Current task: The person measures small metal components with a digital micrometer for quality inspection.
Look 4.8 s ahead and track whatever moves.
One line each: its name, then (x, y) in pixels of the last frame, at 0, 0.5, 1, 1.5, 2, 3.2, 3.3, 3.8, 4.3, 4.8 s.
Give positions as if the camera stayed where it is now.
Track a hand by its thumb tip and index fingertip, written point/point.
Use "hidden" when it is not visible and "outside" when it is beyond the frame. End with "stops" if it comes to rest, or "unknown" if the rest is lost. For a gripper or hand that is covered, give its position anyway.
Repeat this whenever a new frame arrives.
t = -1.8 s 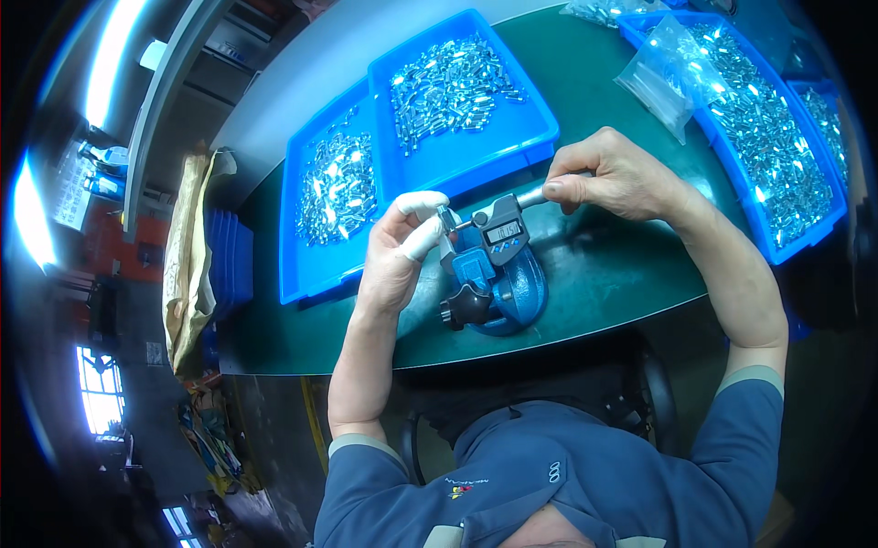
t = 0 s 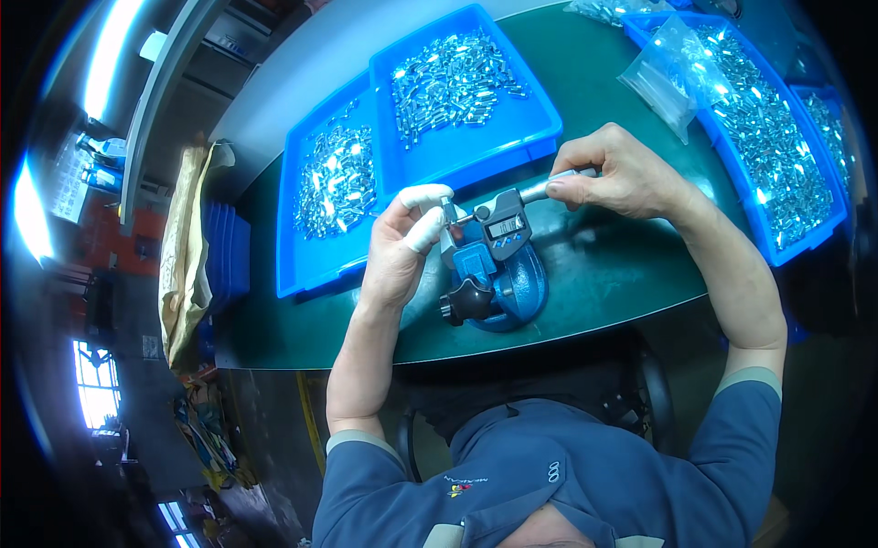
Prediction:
small shiny metal pin: hidden hidden hidden hidden hidden hidden hidden (440, 171) (447, 210) (450, 211)
left hand: (442, 214)/(444, 192) (444, 216)/(444, 192) (441, 214)/(444, 193) (438, 209)/(446, 191) (434, 204)/(438, 186) (440, 138)/(435, 123) (440, 142)/(435, 128) (436, 175)/(439, 153) (441, 211)/(442, 190) (443, 212)/(444, 190)

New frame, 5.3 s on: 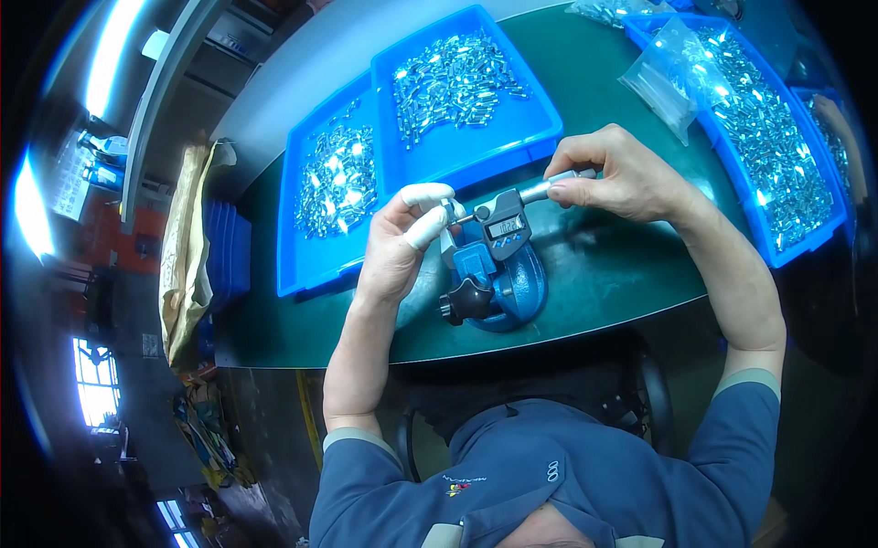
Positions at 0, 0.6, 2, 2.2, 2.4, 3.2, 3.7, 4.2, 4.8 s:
small shiny metal pin: hidden hidden hidden hidden hidden (441, 201) (453, 208) stops
left hand: (444, 213)/(446, 190) (439, 208)/(447, 189) (399, 139)/(396, 121) (423, 135)/(419, 123) (421, 139)/(418, 130) (427, 206)/(434, 186) (444, 210)/(457, 188) stops

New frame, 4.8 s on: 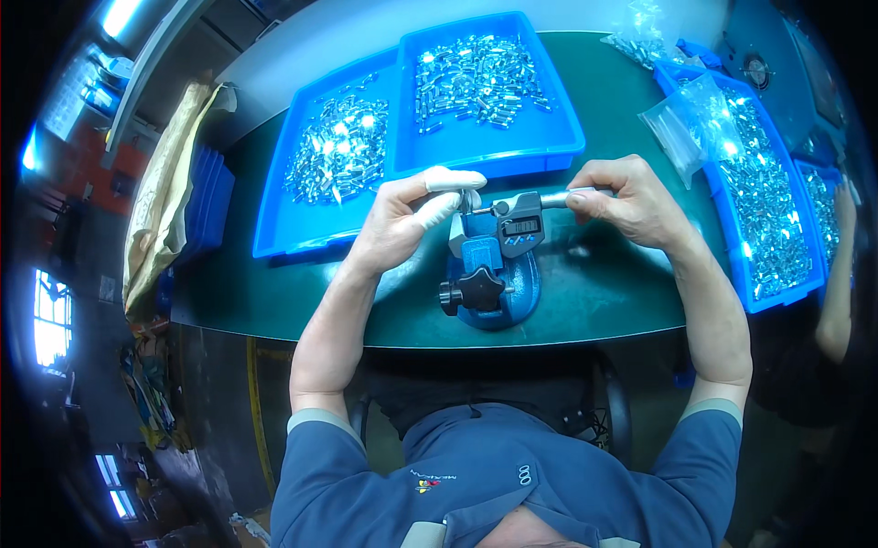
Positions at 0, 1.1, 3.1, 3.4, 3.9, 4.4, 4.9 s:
left hand: (458, 202)/(478, 182) (427, 129)/(424, 120) (456, 208)/(473, 182) stops

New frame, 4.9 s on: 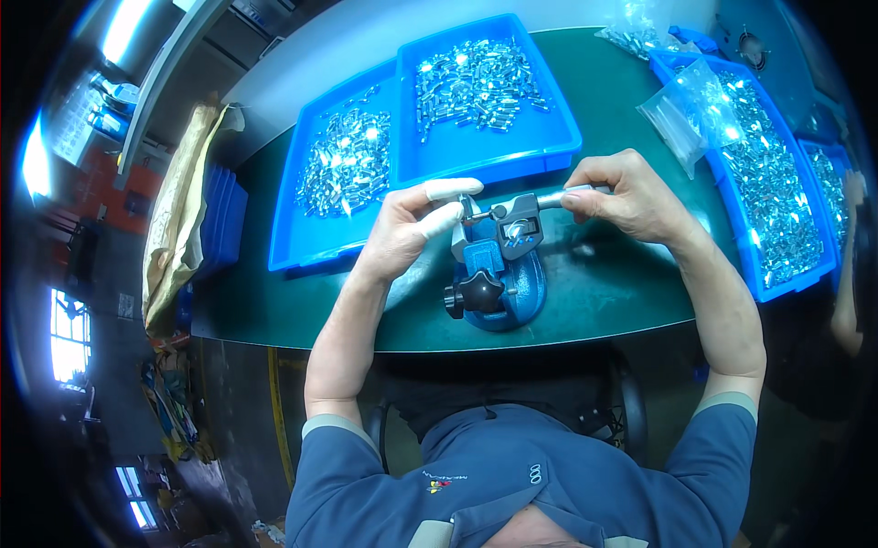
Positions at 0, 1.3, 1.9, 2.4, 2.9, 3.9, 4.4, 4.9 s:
left hand: (463, 209)/(472, 186) (459, 132)/(455, 122) (458, 204)/(464, 183) stops

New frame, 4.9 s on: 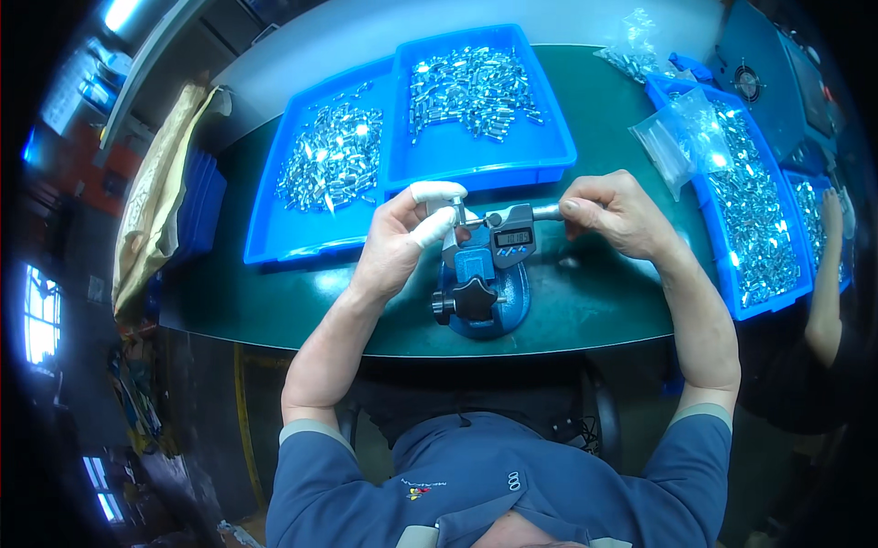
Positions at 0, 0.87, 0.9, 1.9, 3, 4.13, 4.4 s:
small shiny metal pin: hidden hidden hidden (461, 221) (472, 236) (467, 237) (463, 228)
left hand: (453, 214)/(458, 192) (500, 139)/(504, 109) (511, 139)/(515, 111) (454, 218)/(463, 199) (462, 243)/(469, 218) (457, 239)/(464, 220) (460, 235)/(462, 211)
right hand: (563, 205)/(567, 219) (560, 219)/(560, 218) (556, 219)/(557, 218) (559, 231)/(559, 220) (572, 245)/(569, 230) (572, 241)/(573, 229) (570, 233)/(571, 224)

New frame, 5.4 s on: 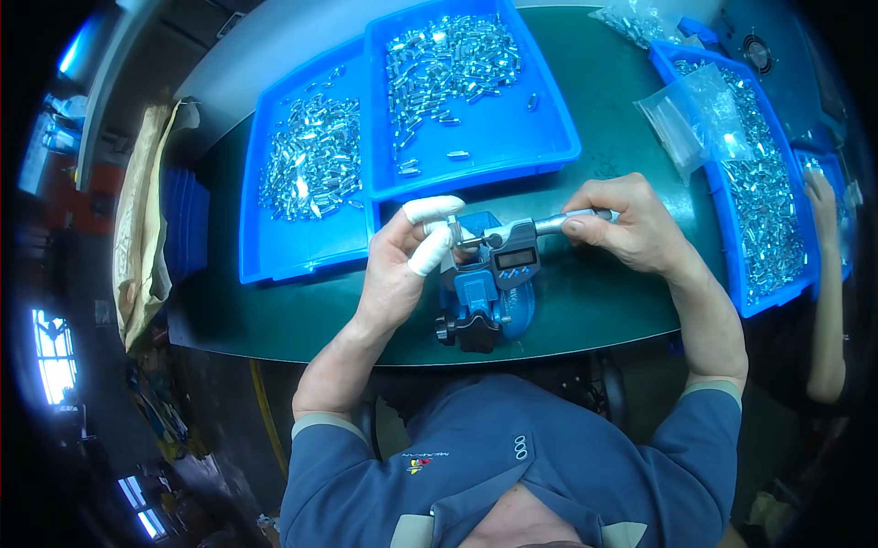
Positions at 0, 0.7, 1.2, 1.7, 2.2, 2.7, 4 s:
small shiny metal pin: (458, 155) (458, 155) (458, 155) (460, 147) (453, 228) stops
left hand: (449, 232)/(454, 204) (447, 226)/(456, 208) (336, 162)/(326, 142) (450, 155)/(457, 135) (448, 231)/(452, 206) (444, 233)/(446, 209) (449, 230)/(454, 207)

